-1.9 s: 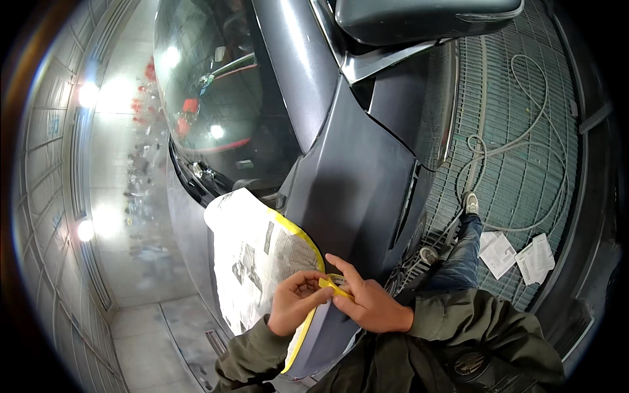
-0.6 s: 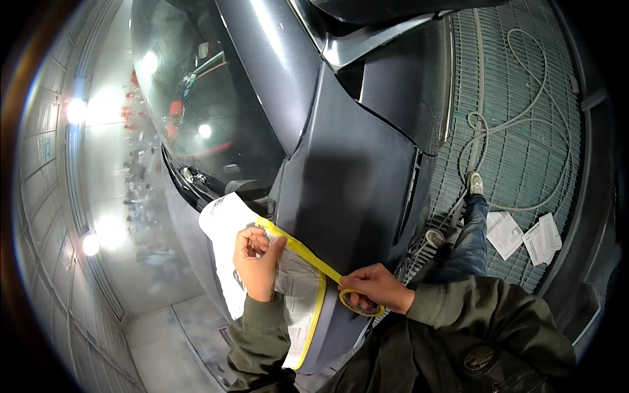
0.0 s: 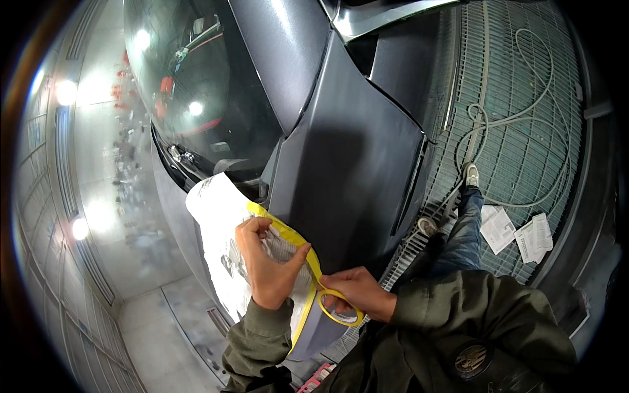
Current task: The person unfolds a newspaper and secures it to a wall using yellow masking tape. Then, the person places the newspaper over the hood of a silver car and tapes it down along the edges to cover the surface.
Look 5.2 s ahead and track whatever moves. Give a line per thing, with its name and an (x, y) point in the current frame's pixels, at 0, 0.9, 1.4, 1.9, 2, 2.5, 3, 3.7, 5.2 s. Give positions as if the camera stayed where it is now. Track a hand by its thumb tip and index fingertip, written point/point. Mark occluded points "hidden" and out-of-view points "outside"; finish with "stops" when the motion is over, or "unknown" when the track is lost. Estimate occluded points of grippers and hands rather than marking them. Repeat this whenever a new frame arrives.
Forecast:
yellow masking tape roll: (340, 308) (330, 338) (364, 329) (407, 286) (410, 276) (377, 254) (376, 285) (360, 275) (337, 281)
left hand: (304, 248)/(269, 224) (320, 266)/(277, 232) (320, 281)/(251, 258) (314, 228)/(268, 216) (311, 226)/(274, 213) (334, 257)/(321, 252) (271, 226)/(270, 229) (275, 198)/(264, 201) (309, 239)/(281, 218)
right hand: (322, 277)/(317, 290) (320, 312)/(314, 324) (345, 307)/(341, 321) (389, 275)/(382, 285) (395, 269)/(387, 279) (385, 263)/(357, 223) (354, 251)/(354, 267) (353, 234)/(348, 252) (330, 244)/(328, 260)

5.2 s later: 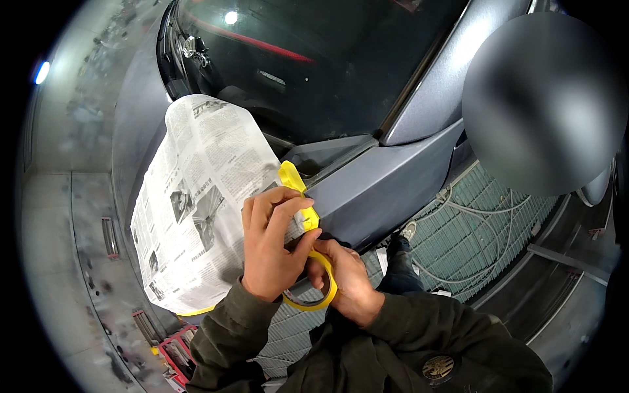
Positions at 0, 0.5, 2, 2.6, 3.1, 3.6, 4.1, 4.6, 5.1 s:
yellow masking tape roll: (310, 281) (314, 307) (351, 295) (265, 302) (297, 293) (325, 284) (329, 336) (331, 368) (332, 388)
short piece of yellow tape: hidden hidden hidden hidden (135, 370) (144, 175) (149, 156) (143, 171) (145, 172)
left hand: (311, 233)/(308, 203) (311, 231)/(306, 206) (326, 237)/(307, 198) (243, 322)/(236, 316) (149, 334)/(138, 331) (154, 167)/(149, 165) (166, 144)/(156, 144) (169, 161)/(161, 152) (216, 329)/(208, 319)
right hand: (317, 243)/(308, 258) (314, 273)/(303, 280) (359, 267)/(344, 273) (274, 316)/(247, 278) (277, 234)/(274, 239) (331, 255)/(330, 277) (337, 261)/(341, 270) (380, 354)/(376, 358) (342, 386)/(338, 388)

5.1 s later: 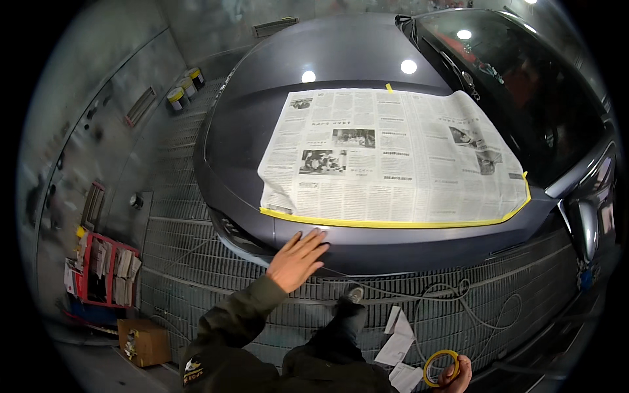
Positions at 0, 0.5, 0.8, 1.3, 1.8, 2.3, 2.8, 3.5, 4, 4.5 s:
yellow masking tape roll: (441, 368) (398, 359) (364, 341) (353, 340) (340, 342) (375, 382) outside (387, 392) (370, 385) outside
folded newspaper: (397, 339) (397, 339) (397, 339) (397, 339) (397, 339) (397, 339) (397, 339) (397, 339) (399, 346) (432, 365)
left hand: (324, 262)/(327, 244) (274, 217)/(270, 213) (274, 224)/(271, 219) (295, 231)/(291, 226) (332, 232)/(329, 228) (387, 222)/(384, 220) (454, 183)/(449, 180) (400, 324)/(397, 322) (389, 336)/(385, 334) (429, 357)/(429, 354)
right hand: (464, 356)/(458, 361) (424, 351)/(417, 349) (392, 335)/(385, 334) (376, 343)/(370, 337) (359, 348)/(355, 339) outside/(408, 369) unknown

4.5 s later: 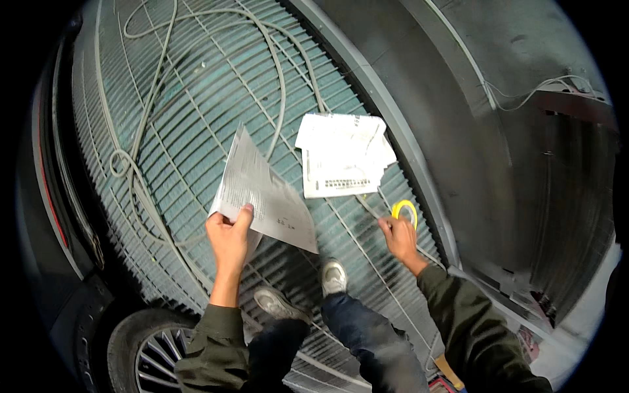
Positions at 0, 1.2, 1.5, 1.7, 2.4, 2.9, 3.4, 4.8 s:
yellow masking tape roll: (404, 215) (387, 122) (342, 142) (330, 137) (382, 165) (592, 274) hidden hidden
folded newspaper: (261, 195) (295, 131) (276, 121) (267, 116) (263, 113) stops
newspaper sheet with color photos: (343, 154) (343, 154) (343, 154) (343, 154) (345, 162) (504, 304) hidden hidden
left hand: (247, 207)/(243, 201) (262, 204)/(259, 196) (253, 218)/(250, 210) (250, 218)/(247, 210) (257, 217)/(263, 214) outside unknown
right hand: (378, 222)/(381, 221) (361, 139)/(363, 133) (320, 150)/(325, 147) (301, 144)/(314, 143) (359, 135)/(363, 145) (512, 381)/(529, 357) unknown

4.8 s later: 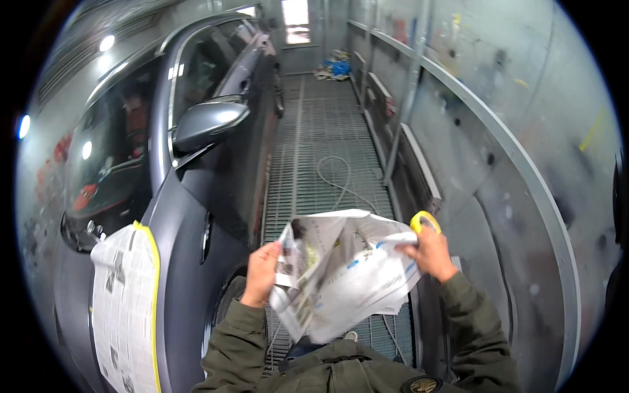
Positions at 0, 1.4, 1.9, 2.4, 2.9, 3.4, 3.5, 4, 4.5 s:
yellow masking tape roll: (425, 226) (384, 320) (383, 316) (371, 349) outside outside outside outside hidden
newspaper sheet with color photos: (344, 272) (358, 239) (314, 325) (298, 378) outside hidden hidden hidden hidden
left hand: (283, 247)/(295, 254) (314, 253)/(320, 252) (212, 233)/(215, 232) (186, 323)/(190, 326) outside/(263, 389) outside outside outside unknown
right hand: (405, 248)/(412, 236) (391, 304)/(375, 308) (414, 298)/(380, 301) (378, 324)/(368, 328) outside outside outside outside unknown

